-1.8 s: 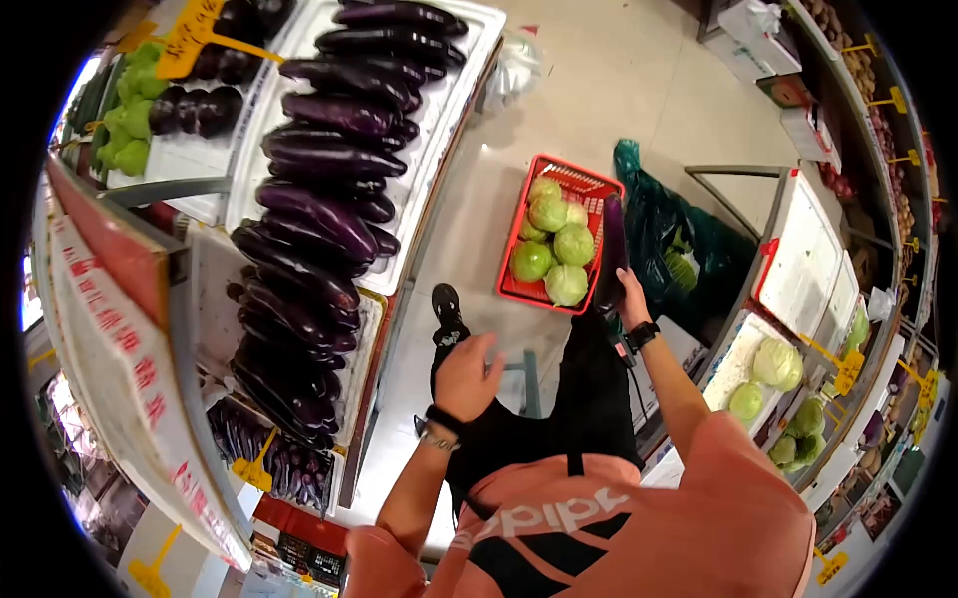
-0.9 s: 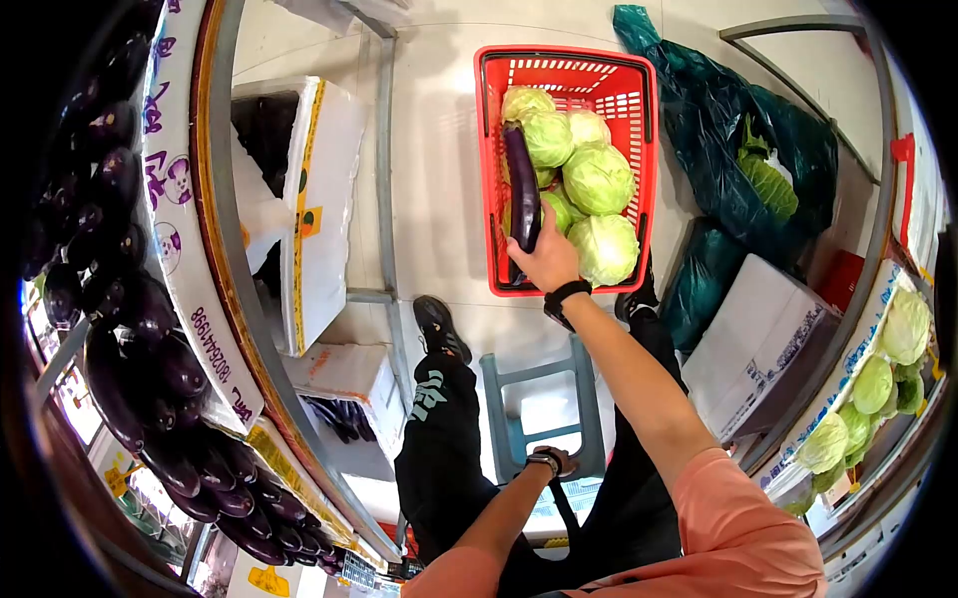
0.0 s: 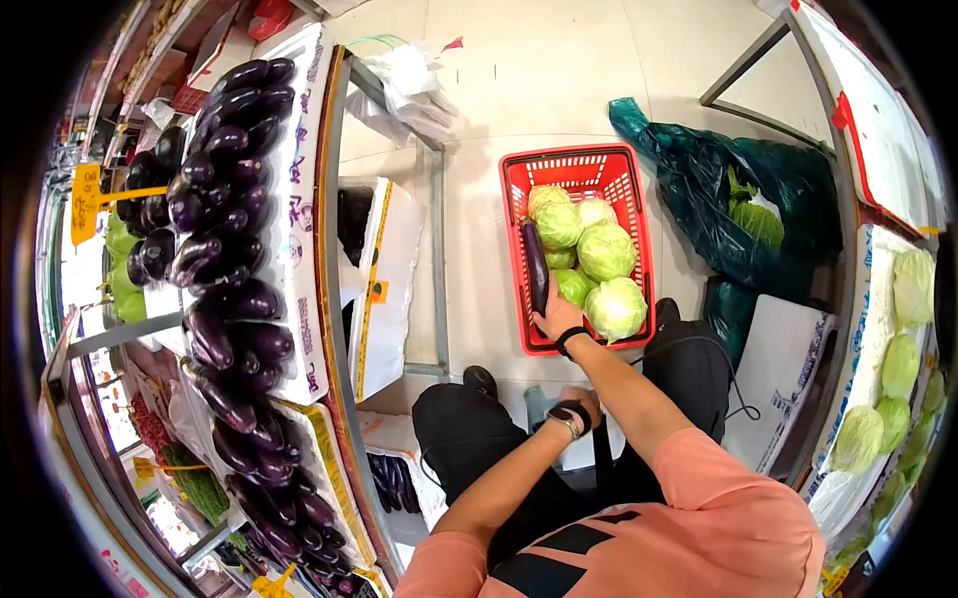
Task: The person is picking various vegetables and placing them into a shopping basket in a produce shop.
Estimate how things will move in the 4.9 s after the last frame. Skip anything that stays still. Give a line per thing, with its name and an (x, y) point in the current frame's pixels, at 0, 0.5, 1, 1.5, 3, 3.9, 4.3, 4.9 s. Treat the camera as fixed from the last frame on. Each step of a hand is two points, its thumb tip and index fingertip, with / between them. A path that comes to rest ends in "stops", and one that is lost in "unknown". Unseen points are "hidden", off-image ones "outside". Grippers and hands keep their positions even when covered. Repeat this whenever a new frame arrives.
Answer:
long purple eggplant: hidden (260, 550) (264, 544) (247, 543) (575, 273) (557, 283) stops
long purple eggplant: hidden (279, 505) (279, 505) (279, 505) hidden (263, 507) (250, 549) (579, 431)
left hand: (595, 410)/(591, 409) (413, 484)/(406, 471) (286, 523)/(256, 533) (248, 544)/(239, 543) (344, 534)/(326, 521) (269, 541)/(281, 537) outside/(282, 590) (586, 499)/(538, 481)
right hand: (534, 316)/(557, 273) (660, 221)/(663, 197) (680, 517)/(677, 491) (517, 571)/(502, 560) (560, 272)/(581, 260) (559, 255)/(560, 237) (462, 454)/(436, 429) (564, 463)/(561, 412)

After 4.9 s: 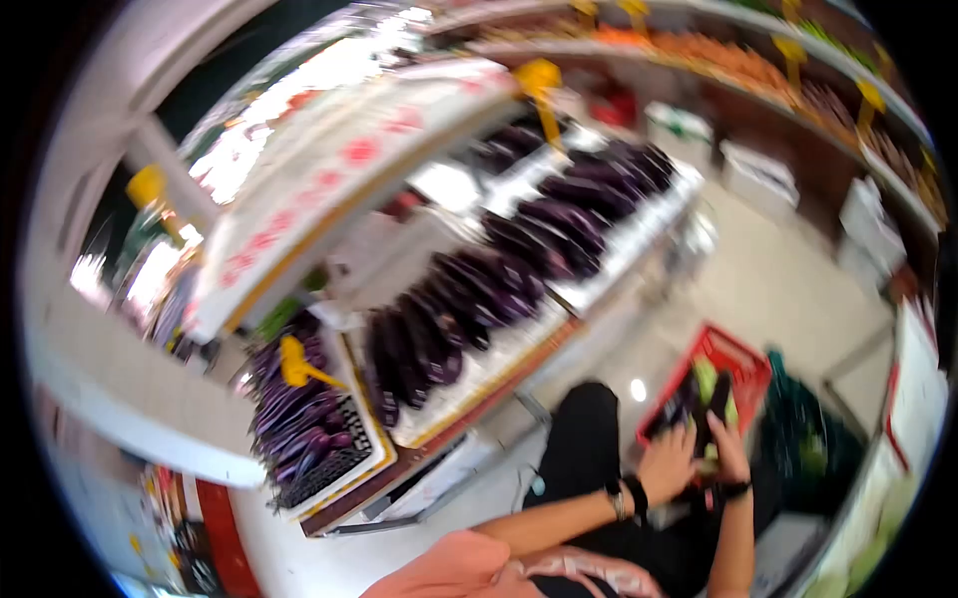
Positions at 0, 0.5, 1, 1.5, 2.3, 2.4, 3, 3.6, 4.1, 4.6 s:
long purple eggplant: (717, 414) (713, 419) (697, 416) stops
long purple eggplant: (507, 267) (507, 267) (507, 267) (507, 267) (507, 267) (507, 263) (504, 263) (455, 247) (642, 334) (731, 443)
left hand: (698, 459)/(692, 420) (648, 435)/(650, 415) (556, 393)/(556, 380) (570, 395)/(571, 384) (511, 271)/(475, 269) (517, 250)/(485, 271) (521, 251)/(491, 275) (452, 228)/(462, 247) (651, 399)/(637, 352) (709, 481)/(713, 446)
right hand: (709, 417)/(710, 405) (703, 420)/(721, 424) (685, 425)/(707, 427) (694, 423)/(713, 416) (737, 391)/(741, 384) (738, 400)/(742, 392) (734, 424)/(733, 422) (729, 425)/(730, 422) (702, 415)/(713, 382) (737, 429)/(730, 438)

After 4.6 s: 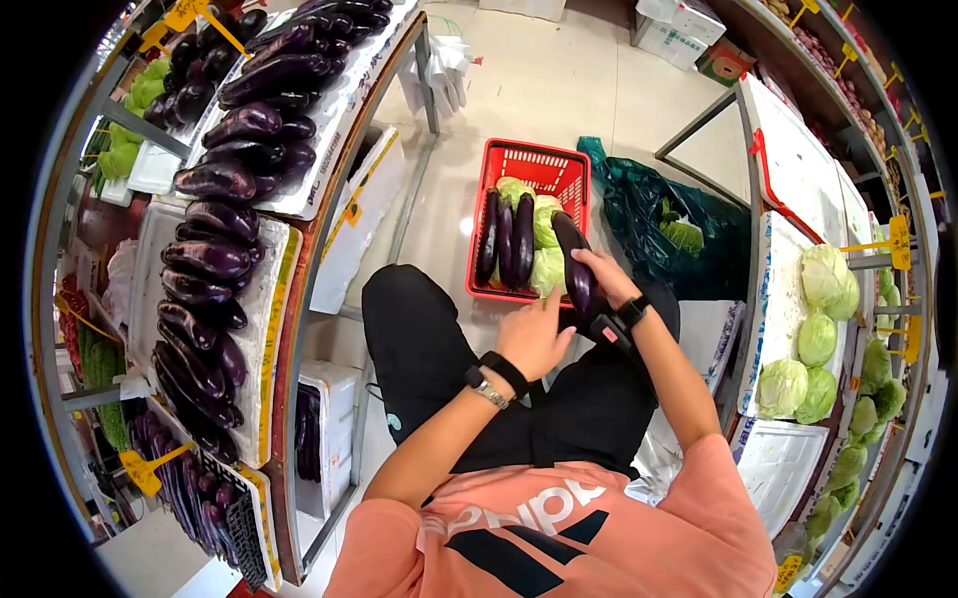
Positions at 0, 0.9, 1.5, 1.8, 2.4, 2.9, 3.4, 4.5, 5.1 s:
long purple eggplant: (576, 265) (544, 221) stops
long purple eggplant: (216, 182) (216, 182) (216, 182) (219, 179) (210, 185) (163, 209) (510, 184) (535, 169) (530, 166)
left hand: (569, 330)/(552, 286) (428, 311)/(418, 289) (211, 299)/(186, 287) (223, 153)/(194, 195) (242, 161)/(227, 189) (139, 226)/(173, 210) (560, 311)/(502, 228) (492, 275)/(489, 247) (496, 279)/(492, 255)
right hand: (575, 250)/(573, 259) (535, 225)/(563, 222) (585, 201)/(585, 205) (579, 199)/(581, 202) (583, 206)/(589, 205) (577, 192)/(577, 190) (529, 274)/(534, 205) (564, 185)/(556, 162) (566, 173)/(558, 156)

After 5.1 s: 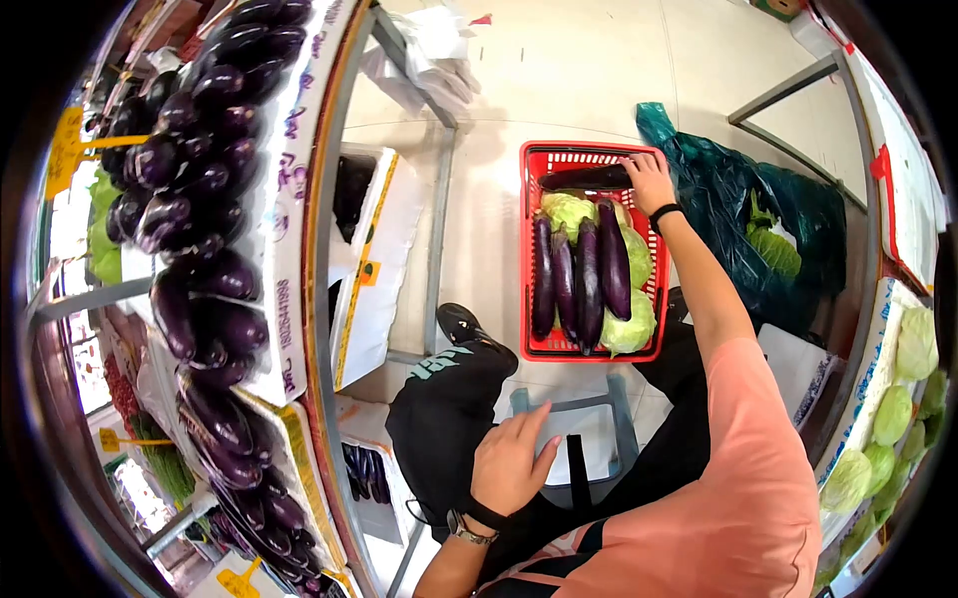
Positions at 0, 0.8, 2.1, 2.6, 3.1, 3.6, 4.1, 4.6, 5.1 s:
long purple eggplant: (214, 411) (214, 411) (166, 479) (155, 484) (425, 570) (692, 295) (650, 246) (634, 202) (632, 190)
left hand: (554, 441)/(548, 405) (263, 539)/(224, 535) (176, 501)/(143, 501) (153, 528)/(161, 519) outside/(348, 594) (583, 475)/(603, 479) (492, 474)/(517, 462) (504, 458)/(528, 447) (513, 442)/(533, 434)
right hand: (636, 183)/(624, 159) (800, 328)/(806, 282) (632, 355)/(633, 340) (622, 399)/(618, 379) (532, 562)/(518, 507) (666, 309)/(670, 285) (643, 259)/(665, 248) (646, 225)/(649, 199) (643, 205)/(639, 196)

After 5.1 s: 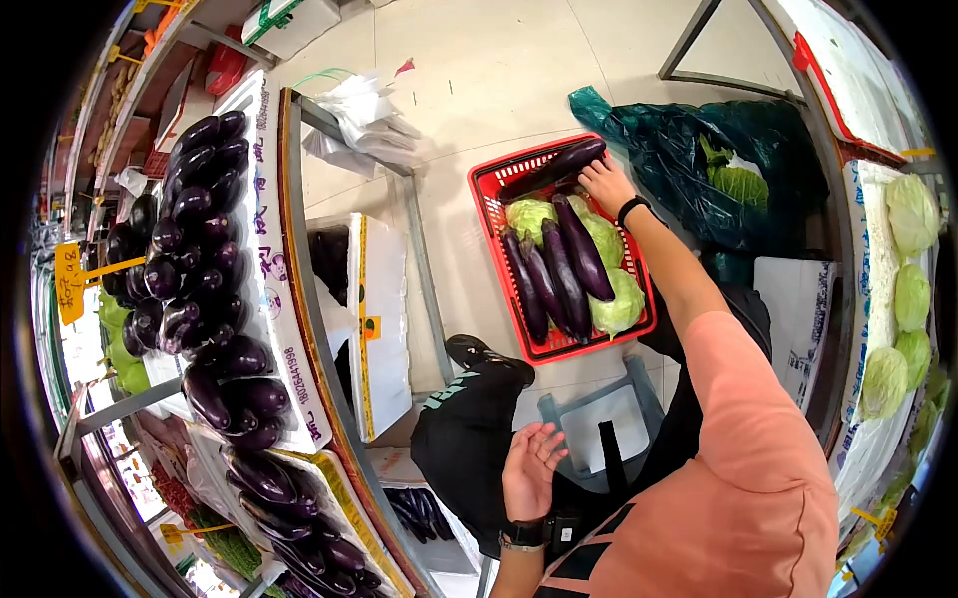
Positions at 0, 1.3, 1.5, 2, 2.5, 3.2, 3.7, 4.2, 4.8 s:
long purple eggplant: (260, 474) (260, 474) (260, 474) (260, 474) (260, 474) (244, 469) (226, 505) (461, 560) (659, 272)
left hand: (520, 439)/(538, 427) outside (349, 595)/outside (331, 587)/(326, 588) (328, 596)/outside (263, 470)/(258, 481) (208, 523)/(219, 517) outside/(455, 565) (595, 511)/(574, 484)
right hand: (592, 189)/(586, 182) (765, 590)/outside (690, 594)/outside (770, 495)/(780, 478) (685, 474)/(671, 460) (647, 491)/(641, 478) (643, 472)/(635, 456) (552, 583)/(527, 542) (647, 283)/(658, 259)

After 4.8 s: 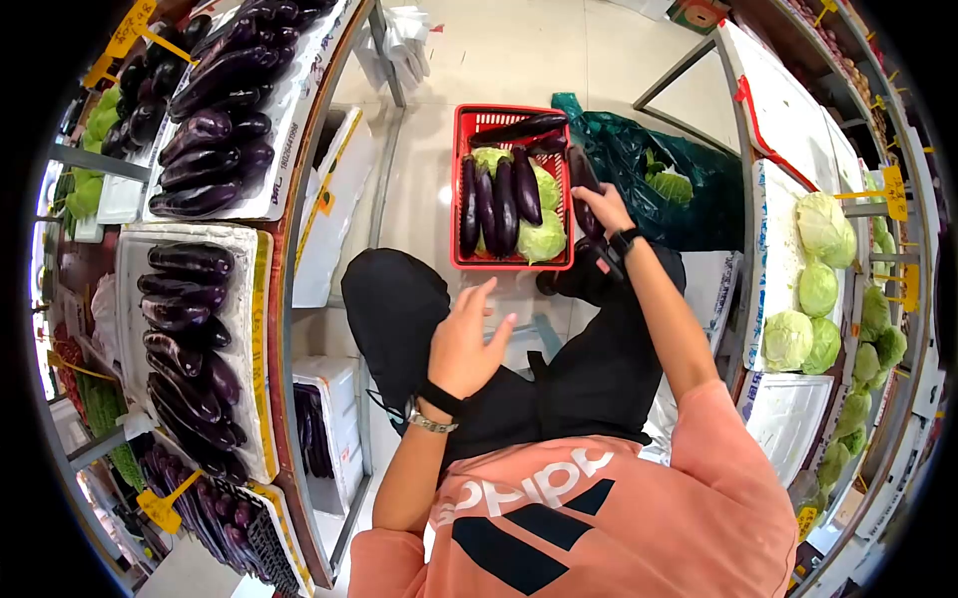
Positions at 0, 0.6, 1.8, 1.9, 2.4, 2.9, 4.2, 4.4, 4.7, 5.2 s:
long purple eggplant: (585, 191) (561, 181) (567, 176) (570, 176) (554, 170) (547, 167) (548, 170) (544, 168) (547, 174) (543, 166)
left hand: (509, 319)/(494, 282) (460, 289)/(452, 264) (404, 303)/(394, 278) (411, 301)/(402, 276) (441, 286)/(435, 262) (445, 284)/(438, 261) (440, 302)/(430, 280) (446, 298)/(437, 276) (447, 298)/(439, 275) (371, 298)/(358, 273)
right hand: (574, 189)/(586, 187) (554, 177)/(566, 185) (567, 185)/(581, 203) (572, 181)/(583, 201) (558, 185)/(573, 189) (547, 183)/(563, 180) (548, 194)/(569, 190) (541, 196)/(563, 187) (548, 194)/(565, 192) (547, 184)/(555, 170)

